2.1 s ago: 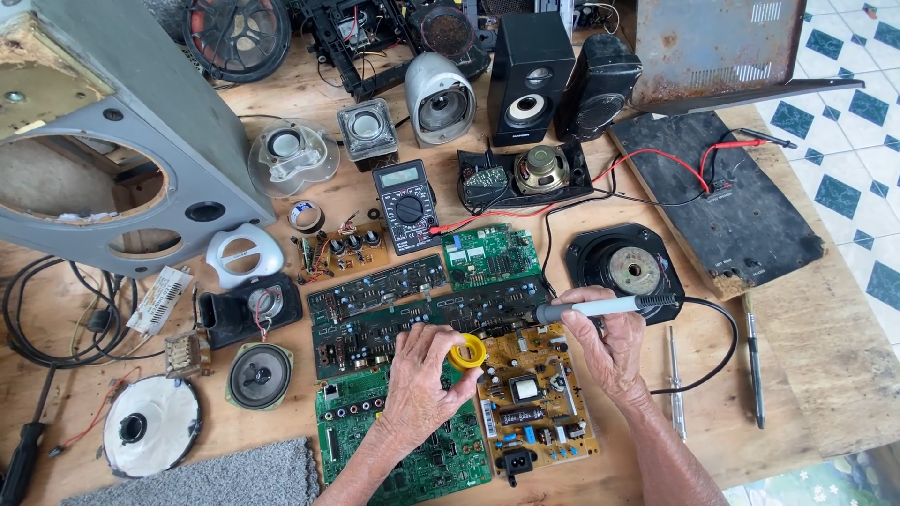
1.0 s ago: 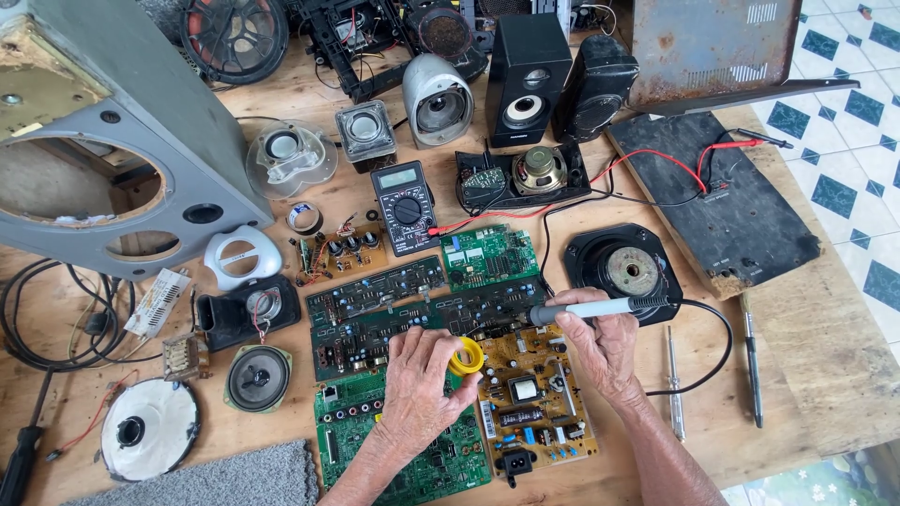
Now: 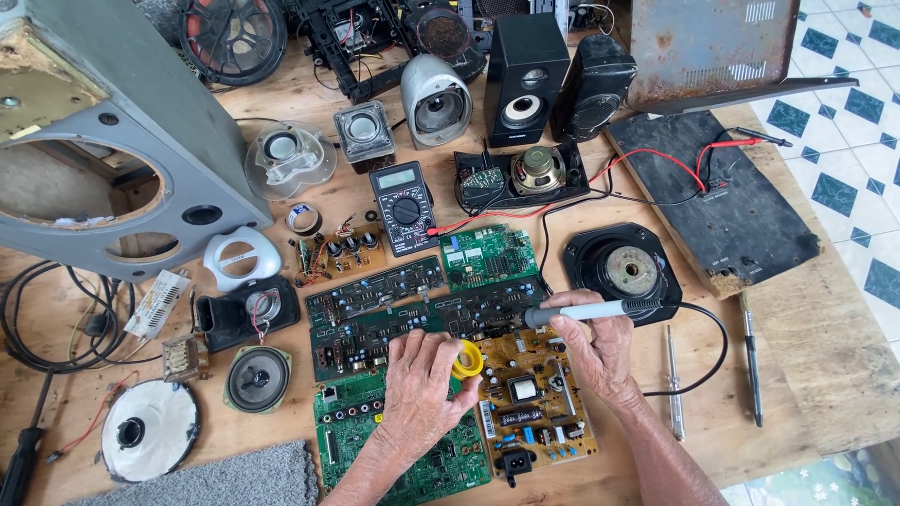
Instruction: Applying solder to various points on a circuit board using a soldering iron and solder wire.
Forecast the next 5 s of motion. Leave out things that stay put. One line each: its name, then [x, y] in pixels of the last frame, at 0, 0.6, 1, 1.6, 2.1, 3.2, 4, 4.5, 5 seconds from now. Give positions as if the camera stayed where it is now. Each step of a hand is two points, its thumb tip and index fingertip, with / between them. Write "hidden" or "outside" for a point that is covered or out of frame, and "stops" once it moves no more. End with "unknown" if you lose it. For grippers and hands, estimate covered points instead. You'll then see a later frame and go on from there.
grey and white soldering iron: [572, 313] [588, 314] [580, 325] [569, 336] [566, 337] [576, 313] [457, 276] [456, 313] [476, 333]
yellow solder wire spool: [467, 360] [471, 366] [476, 369] [475, 368] [473, 369] [323, 343] [305, 333] [329, 366] [332, 379]
left hand: [474, 375]/[458, 346] [478, 379]/[464, 356] [482, 381]/[469, 361] [482, 379]/[468, 357] [481, 380]/[466, 357] [333, 352]/[320, 348] [317, 344]/[302, 342] [338, 380]/[324, 372] [342, 392]/[327, 379]
right hand: [559, 315]/[552, 303] [574, 315]/[571, 305] [564, 327]/[562, 313] [550, 338]/[549, 320] [548, 340]/[546, 322] [564, 308]/[554, 307] [444, 282]/[436, 267] [441, 320]/[437, 303] [463, 332]/[461, 320]

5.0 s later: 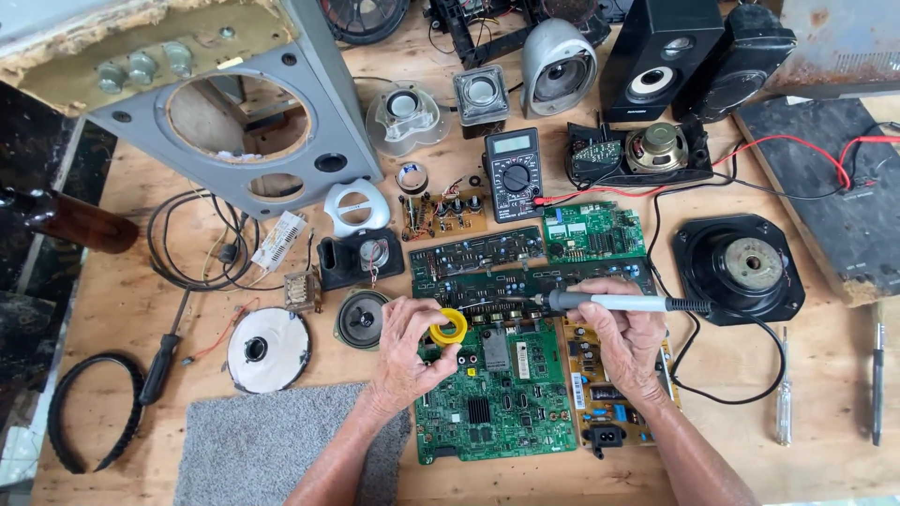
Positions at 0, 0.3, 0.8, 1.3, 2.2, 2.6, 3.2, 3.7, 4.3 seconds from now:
yellow solder wire spool: [449, 326] [445, 328] [446, 330] [466, 334] [471, 328] stops
left hand: [456, 340]/[445, 325] [451, 343]/[442, 328] [454, 347]/[445, 331] [468, 349]/[463, 330] [473, 344]/[463, 324] stops

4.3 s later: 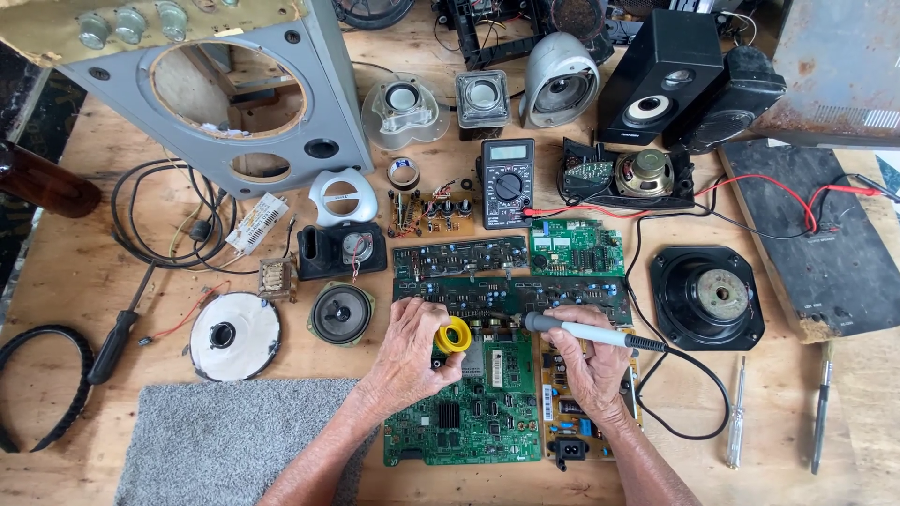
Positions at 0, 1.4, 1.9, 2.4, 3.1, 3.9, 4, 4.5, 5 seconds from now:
right hand: [562, 326]/[563, 314] [560, 328]/[561, 315] [552, 333]/[552, 317] [551, 336]/[551, 317] [551, 337]/[550, 317] stops

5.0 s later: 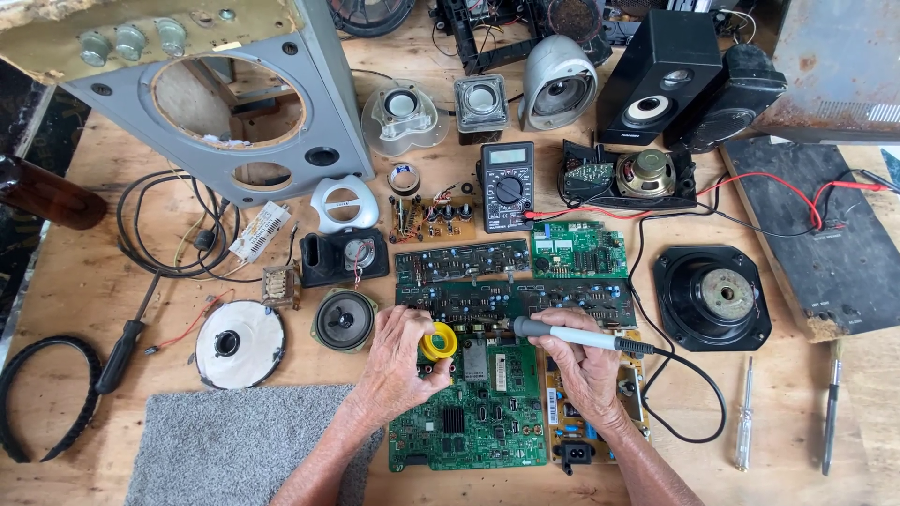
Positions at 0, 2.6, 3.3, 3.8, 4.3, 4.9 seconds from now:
grey and white soldering iron: [560, 333] hidden hidden [577, 302] [549, 289] [546, 289]
yellow solder wire spool: [439, 342] [404, 314] [406, 314] [423, 325] [435, 327] [435, 328]
left hand: [443, 359]/[432, 335] [415, 328]/[386, 311] [418, 327]/[391, 312] [430, 342]/[411, 320] [440, 345]/[424, 322] [441, 343]/[426, 320]

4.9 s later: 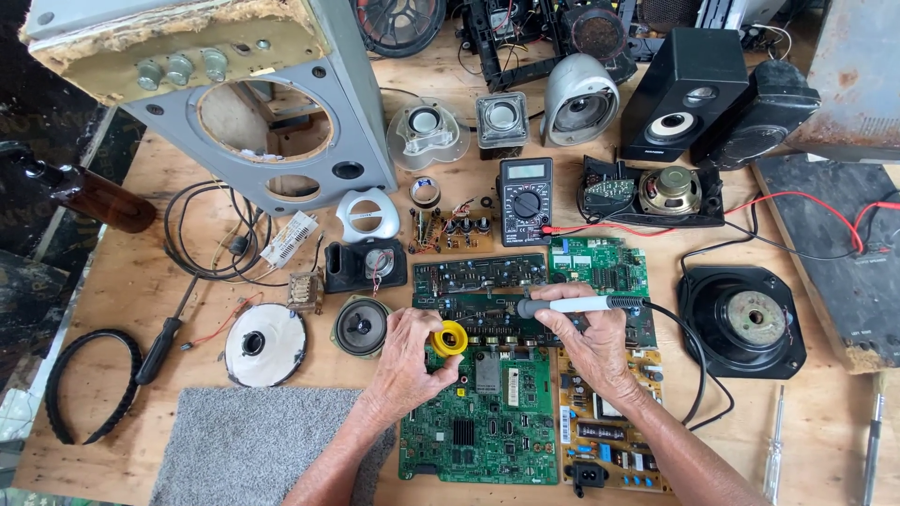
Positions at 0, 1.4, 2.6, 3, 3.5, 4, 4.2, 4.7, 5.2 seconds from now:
left hand: [454, 354]/[439, 331] [451, 356]/[436, 331] [448, 355]/[432, 332] [448, 356]/[432, 332] [440, 359]/[426, 333] stops

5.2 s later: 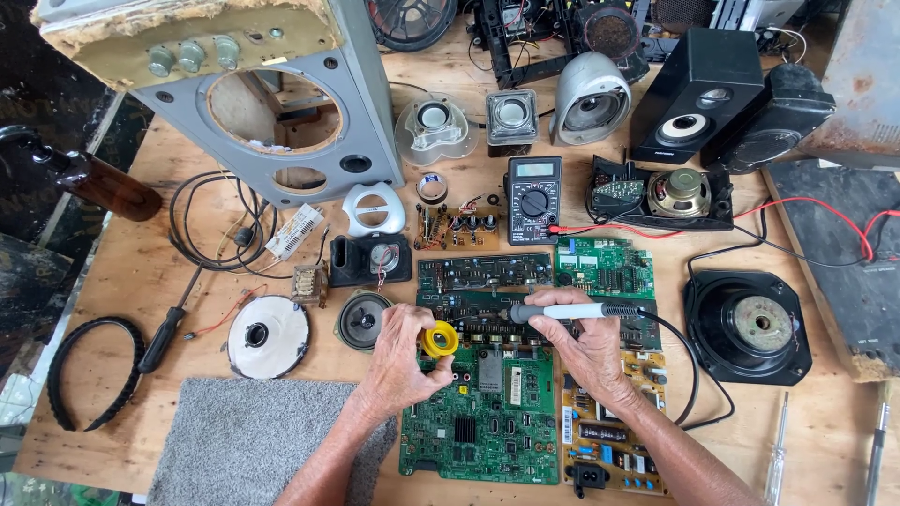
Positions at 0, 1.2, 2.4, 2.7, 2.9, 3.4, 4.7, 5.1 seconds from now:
grey and white soldering iron: [551, 312] [544, 314] [539, 316] [541, 316] [538, 319] [532, 320] [526, 321] [525, 322]
yellow solder wire spool: [440, 339] [432, 334] [430, 334] [429, 335] [426, 335] [416, 338] stops
left hand: [442, 358]/[431, 333] [436, 354]/[424, 329] [434, 354]/[422, 328] [433, 355]/[421, 328] [430, 354]/[418, 327] [419, 359]/[410, 329] stops
right hand: [532, 314]/[536, 299] [529, 318]/[529, 303] [526, 318]/[526, 304] [526, 319]/[525, 305] [525, 323]/[524, 306] [521, 324]/[519, 309] [512, 326]/[511, 308] [511, 330]/[509, 313]

